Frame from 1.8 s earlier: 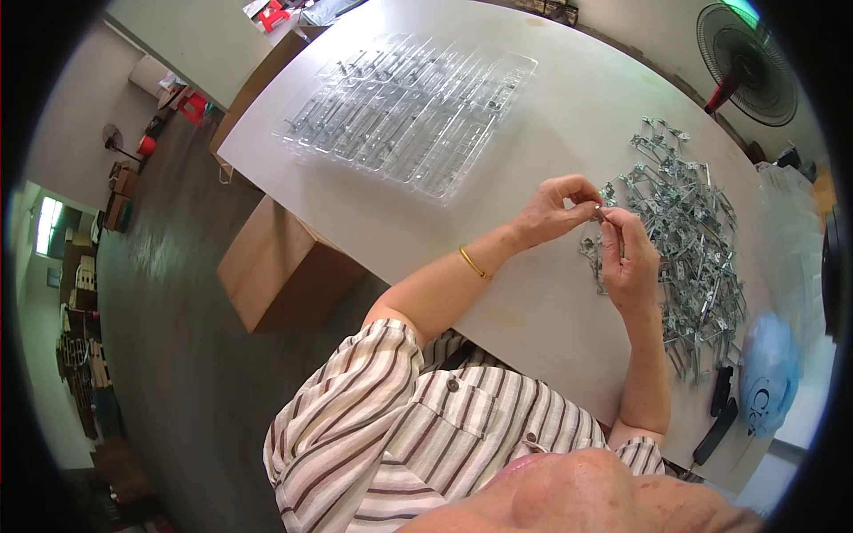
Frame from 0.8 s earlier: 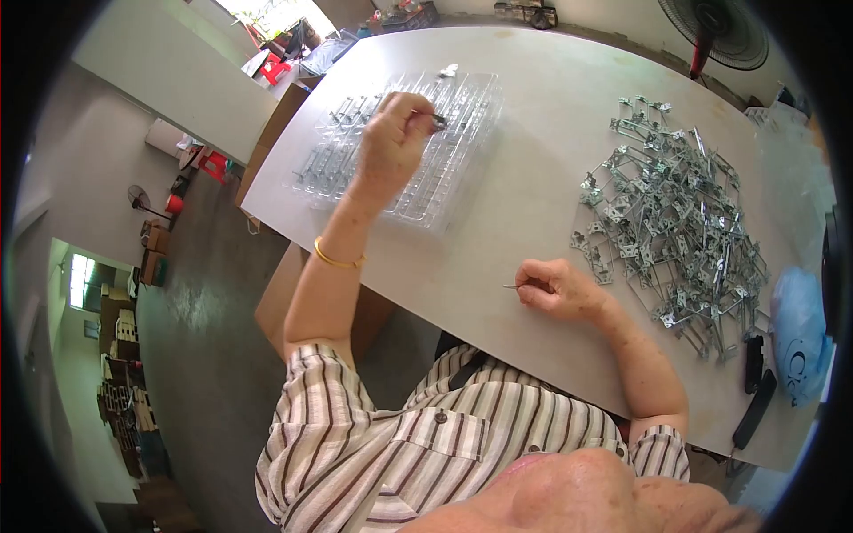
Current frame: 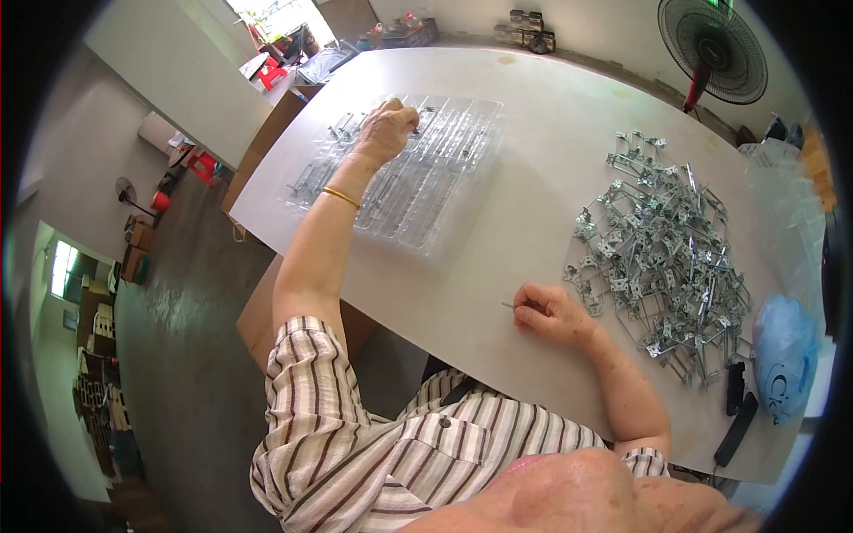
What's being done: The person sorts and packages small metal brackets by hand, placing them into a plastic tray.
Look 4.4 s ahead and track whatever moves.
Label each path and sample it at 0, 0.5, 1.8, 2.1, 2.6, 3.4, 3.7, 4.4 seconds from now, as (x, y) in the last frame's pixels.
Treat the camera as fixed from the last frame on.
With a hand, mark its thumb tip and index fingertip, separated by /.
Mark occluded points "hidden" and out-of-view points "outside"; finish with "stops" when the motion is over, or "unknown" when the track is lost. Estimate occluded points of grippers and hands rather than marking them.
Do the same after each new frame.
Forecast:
small metal wire bracket: (626, 163) (626, 163) (626, 163) (626, 163) (626, 163) (643, 193) (611, 211) (585, 270)
thin metal pin tool: (508, 305) (508, 305) (509, 307) (507, 310) (499, 320) (498, 328) (505, 344) (624, 276)
left hand: (411, 126)/(414, 123) (415, 137)/(419, 134) (593, 151)/(597, 144) (633, 187)/(633, 178) (624, 165)/(623, 155) (643, 201)/(641, 205) (615, 210)/(617, 214) (588, 256)/(603, 248)
right hand: (519, 313)/(522, 314) (520, 312)/(523, 313) (523, 319)/(523, 316) (519, 320)/(519, 316) (509, 328)/(511, 322) (510, 335)/(510, 330) (515, 347)/(514, 345) (626, 283)/(625, 283)

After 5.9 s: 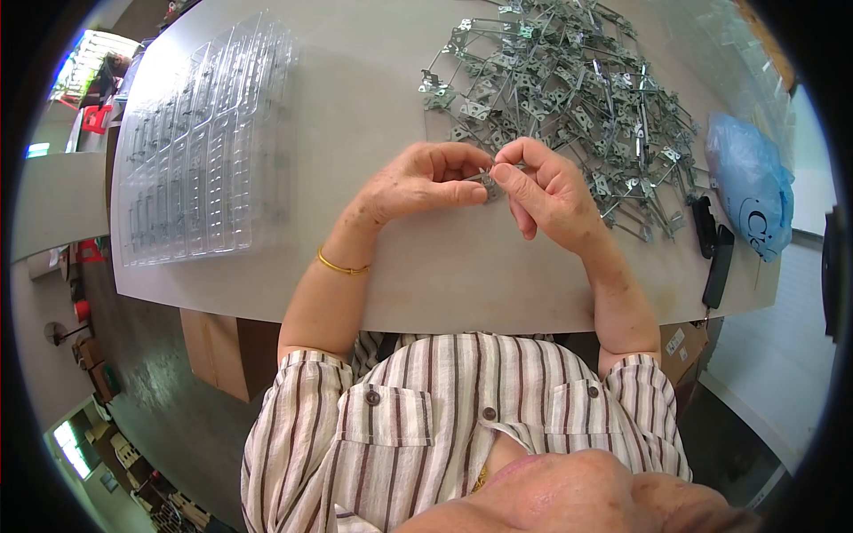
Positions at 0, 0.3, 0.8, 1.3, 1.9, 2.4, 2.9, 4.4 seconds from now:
small metal wire bracket: (480, 179) (481, 182) (451, 172) (446, 165) (470, 167) (489, 189) (455, 180) (453, 136)
thin metal pin tool: (504, 167) (507, 170) (540, 163) (495, 151) (508, 153) (506, 183) (533, 148) (506, 151)
left hand: (485, 193)/(494, 172) (481, 202)/(493, 175) (460, 157)/(487, 154) (448, 146)/(478, 144) (469, 171)/(485, 157) (481, 198)/(491, 180) (471, 166)/(493, 165) (439, 141)/(446, 97)
right hand: (500, 172)/(499, 178) (500, 173)/(501, 182) (541, 135)/(537, 147) (504, 166)/(502, 160) (506, 166)/(506, 154) (508, 162)/(500, 171) (530, 143)/(527, 154) (513, 151)/(509, 157)

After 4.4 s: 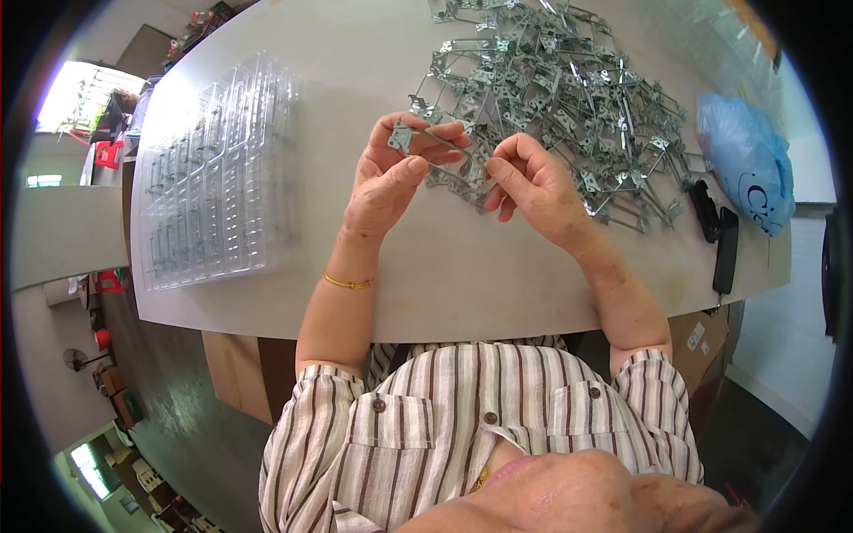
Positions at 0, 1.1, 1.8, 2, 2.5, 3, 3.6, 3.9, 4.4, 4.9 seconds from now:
small metal wire bracket: (435, 153) (461, 181) (455, 170) (464, 166) (478, 173) (494, 198) (442, 173) (443, 174) (466, 171) (485, 201)
thin metal pin tool: (486, 161) (496, 163) (496, 151) (500, 151) (487, 164) (516, 171) (490, 156) (487, 158) (502, 157) (512, 177)
left hand: (419, 159)/(423, 118) (440, 162)/(453, 185) (448, 166)/(455, 159) (456, 173)/(459, 158) (472, 185)/(477, 162) (481, 208)/(490, 193) (436, 153)/(461, 152) (438, 155)/(457, 149) (457, 173)/(471, 167) (476, 202)/(486, 193)
right hand: (493, 160)/(491, 166) (506, 160)/(513, 151) (506, 158)/(511, 152) (502, 159)/(508, 143) (495, 165)/(491, 170) (514, 148)/(517, 156) (497, 166)/(497, 164) (499, 169)/(498, 169) (498, 163)/(492, 161) (508, 148)/(508, 161)

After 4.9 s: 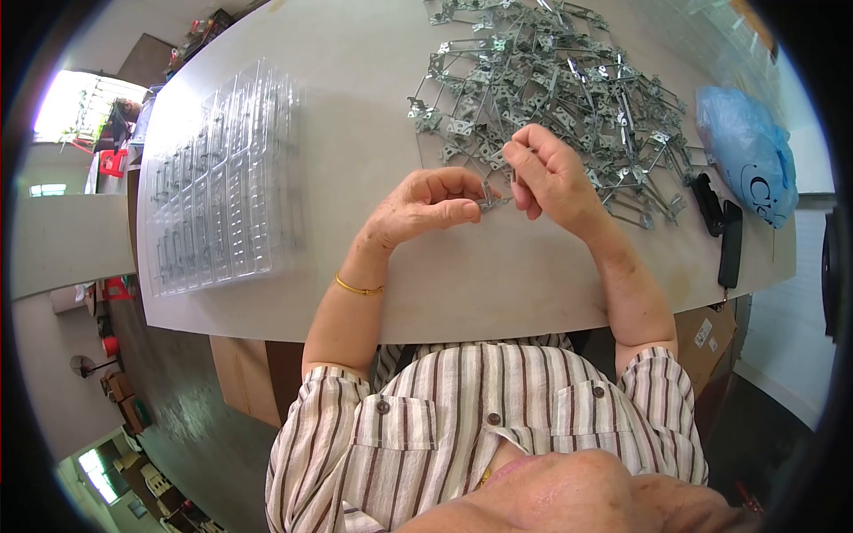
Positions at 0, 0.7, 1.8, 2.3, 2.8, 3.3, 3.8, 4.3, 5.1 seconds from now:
small metal wire bracket: (485, 201) (466, 168) (476, 173) (466, 147) (414, 182) (368, 229) (367, 231) (247, 249) (197, 246)
thin metal pin tool: (512, 176) (482, 165) (492, 155) (492, 148) (450, 190) (431, 220) (427, 231) (432, 226) (431, 224)
left hand: (476, 203)/(487, 193) (454, 169)/(465, 160) (478, 190)/(479, 157) (448, 156)/(440, 133) (410, 204)/(406, 205) (368, 252)/(366, 239) (370, 257)/(372, 249) (257, 277)/(258, 270) (205, 257)/(206, 255)
right hand: (506, 147)/(508, 161) (491, 172)/(490, 178) (501, 157)/(496, 160) (500, 160)/(500, 153) (466, 204)/(465, 191) (446, 227)/(443, 222) (440, 239)/(438, 236) (443, 236)/(442, 231) (440, 233)/(440, 230)

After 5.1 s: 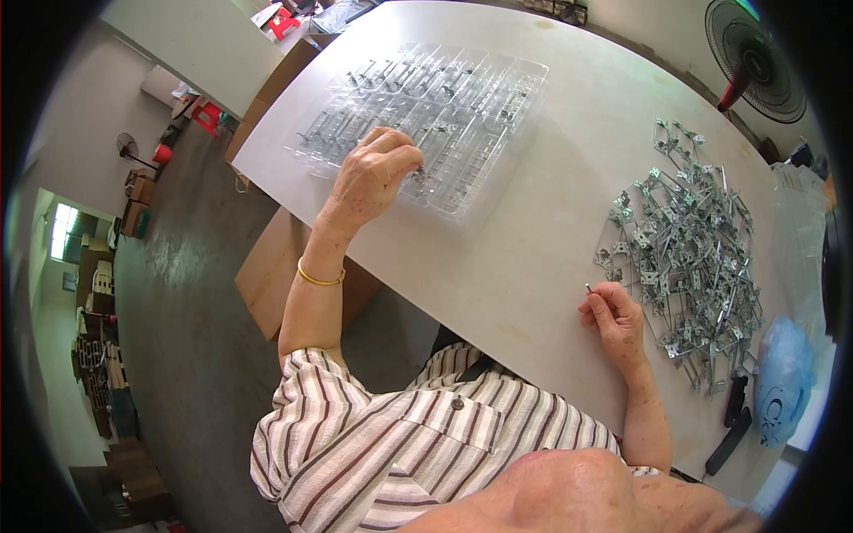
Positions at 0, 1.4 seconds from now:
thin metal pin tool: (589, 288) (609, 280)
left hand: (413, 163)/(417, 163) (575, 271)/(593, 266)
right hand: (592, 298)/(591, 296) (607, 291)/(608, 289)

